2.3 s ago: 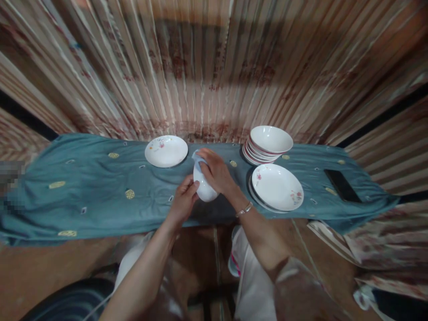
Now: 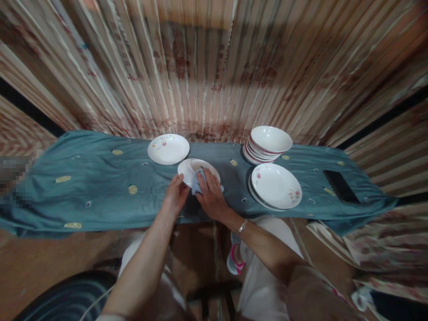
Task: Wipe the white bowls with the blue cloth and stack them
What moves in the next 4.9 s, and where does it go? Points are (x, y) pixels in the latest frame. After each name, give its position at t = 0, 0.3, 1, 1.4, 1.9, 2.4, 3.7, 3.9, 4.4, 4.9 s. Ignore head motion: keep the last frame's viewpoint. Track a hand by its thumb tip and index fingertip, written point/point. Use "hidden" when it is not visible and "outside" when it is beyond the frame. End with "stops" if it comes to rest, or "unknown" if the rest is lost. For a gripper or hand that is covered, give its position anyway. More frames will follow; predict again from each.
blue cloth: (197, 183) (188, 183) (222, 154) (236, 159) (232, 158) (215, 173) (198, 165) (196, 168) (203, 180) (213, 190)
shallow white floral bowl: (199, 176) (200, 176) (211, 159) (212, 161) (208, 169) (211, 174) stops
left hand: (186, 173)/(183, 171) (189, 175)/(185, 173) (196, 172)/(196, 169) (189, 169)/(193, 173) (198, 176)/(197, 178) (204, 177)/(202, 181) (206, 179)/(193, 168) (206, 179)/(193, 167) (199, 174)/(194, 167) (202, 176)/(194, 167)
right hand: (197, 193)/(195, 174) (193, 193)/(181, 181) (226, 164)/(221, 147) (231, 159)/(230, 155) (231, 159)/(229, 159) (211, 179)/(214, 164) (203, 165)/(196, 155) (201, 170)/(192, 161) (204, 180)/(194, 176) (209, 188)/(205, 191)

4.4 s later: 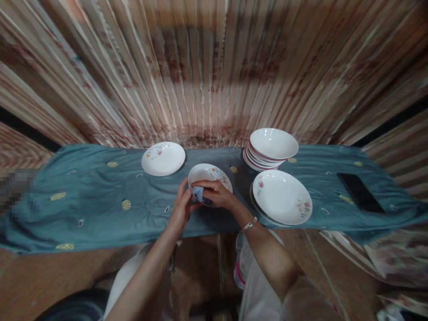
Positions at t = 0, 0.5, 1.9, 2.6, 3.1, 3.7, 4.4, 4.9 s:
blue cloth: (199, 193) (211, 203) (220, 180) (206, 176) (204, 194) (216, 192) (219, 170) (236, 163)
shallow white floral bowl: (210, 185) (210, 184) (211, 185) (211, 185) (210, 186) (207, 184) (201, 180) (213, 177)
left hand: (193, 188)/(190, 178) (197, 190)/(190, 178) (199, 192)/(189, 178) (198, 192)/(189, 179) (197, 193)/(188, 179) (195, 192)/(186, 177) (187, 191)/(178, 175) (194, 189)/(189, 174)
right hand: (199, 193)/(189, 189) (207, 201)/(202, 203) (220, 180)/(215, 176) (203, 185)/(192, 177) (204, 199)/(196, 201) (214, 197)/(209, 202) (221, 177)/(215, 170) (242, 163)/(234, 158)

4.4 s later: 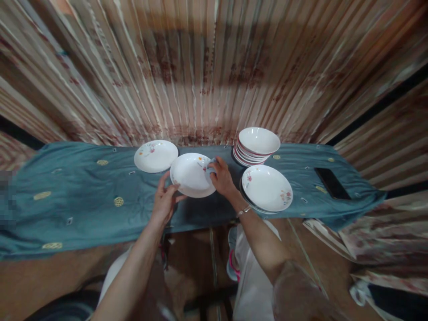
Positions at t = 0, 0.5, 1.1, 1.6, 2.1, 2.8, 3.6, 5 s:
blue cloth: (211, 167) (227, 158) (279, 194) (302, 211) (295, 208) (302, 208) (185, 187) (183, 189)
shallow white floral bowl: (194, 175) (206, 171) (245, 178) (270, 187) stops
shallow white floral bowl: (156, 156) (156, 156) (156, 156) (156, 156) (156, 156) (156, 156) (156, 156) (165, 164)
left hand: (181, 185)/(172, 171) (188, 183)/(182, 170) (222, 186)/(217, 172) (249, 191)/(246, 176) (246, 190)/(243, 177) (247, 190)/(242, 177) unknown
right hand: (213, 173)/(207, 167) (232, 158)/(224, 154) (281, 181)/(276, 177) (298, 195)/(292, 190) (292, 195)/(286, 189) (303, 196)/(305, 186) (181, 174)/(179, 180) (181, 172)/(186, 181)

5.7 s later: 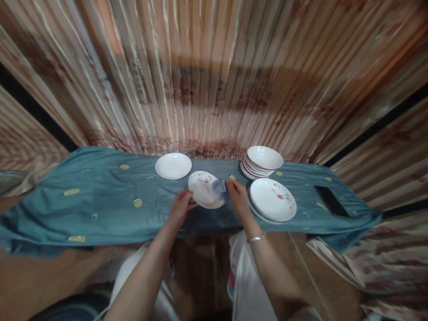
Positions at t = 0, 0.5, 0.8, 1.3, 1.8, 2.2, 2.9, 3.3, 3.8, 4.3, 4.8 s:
blue cloth: (219, 187) (211, 192) (210, 187) (208, 185) (212, 190) (213, 182) (209, 183) (204, 175) (195, 174) (191, 186) (198, 198)
left hand: (194, 191)/(191, 192) (192, 187)/(187, 180) stops
right hand: (225, 181)/(222, 189) (216, 194)/(214, 198) (217, 189)/(214, 186) (219, 190)/(213, 184) (215, 184)/(214, 186) (217, 183)/(215, 183) (212, 182)/(212, 179) (203, 179)/(203, 172) (194, 183)/(191, 174) (197, 187)/(187, 188) (201, 192)/(196, 200)

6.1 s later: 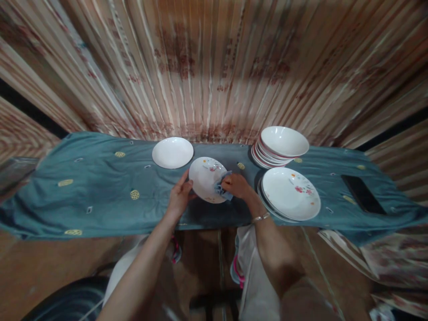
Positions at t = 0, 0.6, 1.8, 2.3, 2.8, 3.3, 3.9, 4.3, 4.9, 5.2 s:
blue cloth: (223, 186) (221, 173) (217, 168) (222, 185) (218, 197) (200, 192) (193, 175) (196, 168) (212, 164) (218, 167)
right hand: (222, 184)/(224, 191) (222, 174)/(219, 178) (222, 174)/(219, 172) (231, 189)/(225, 191) (222, 202)/(216, 200) (203, 200)/(195, 188) (197, 180)/(187, 169) (199, 170)/(193, 160) (214, 165)/(215, 164) (220, 169)/(221, 167)

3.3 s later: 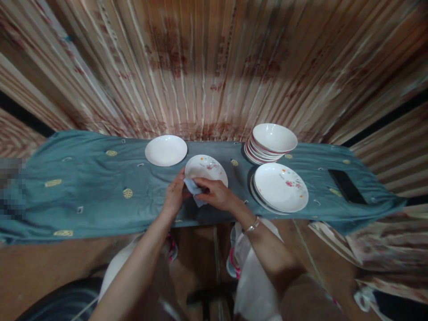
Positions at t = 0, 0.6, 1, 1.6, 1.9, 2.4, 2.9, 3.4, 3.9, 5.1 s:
blue cloth: (194, 189) (187, 173) (190, 166) (205, 161) (212, 164) (210, 169) (196, 166) (196, 177) (206, 189) (209, 169)
left hand: (186, 175)/(187, 169) (189, 176)/(189, 171) (193, 181)/(188, 169) stops
right hand: (197, 197)/(189, 185) (191, 178)/(181, 167) (193, 168)/(187, 158) (208, 163)/(209, 161) (214, 167)/(215, 165) (212, 171)/(210, 167) (200, 173)/(194, 167) (196, 186)/(191, 186) (209, 195)/(203, 196) (210, 173)/(206, 168)

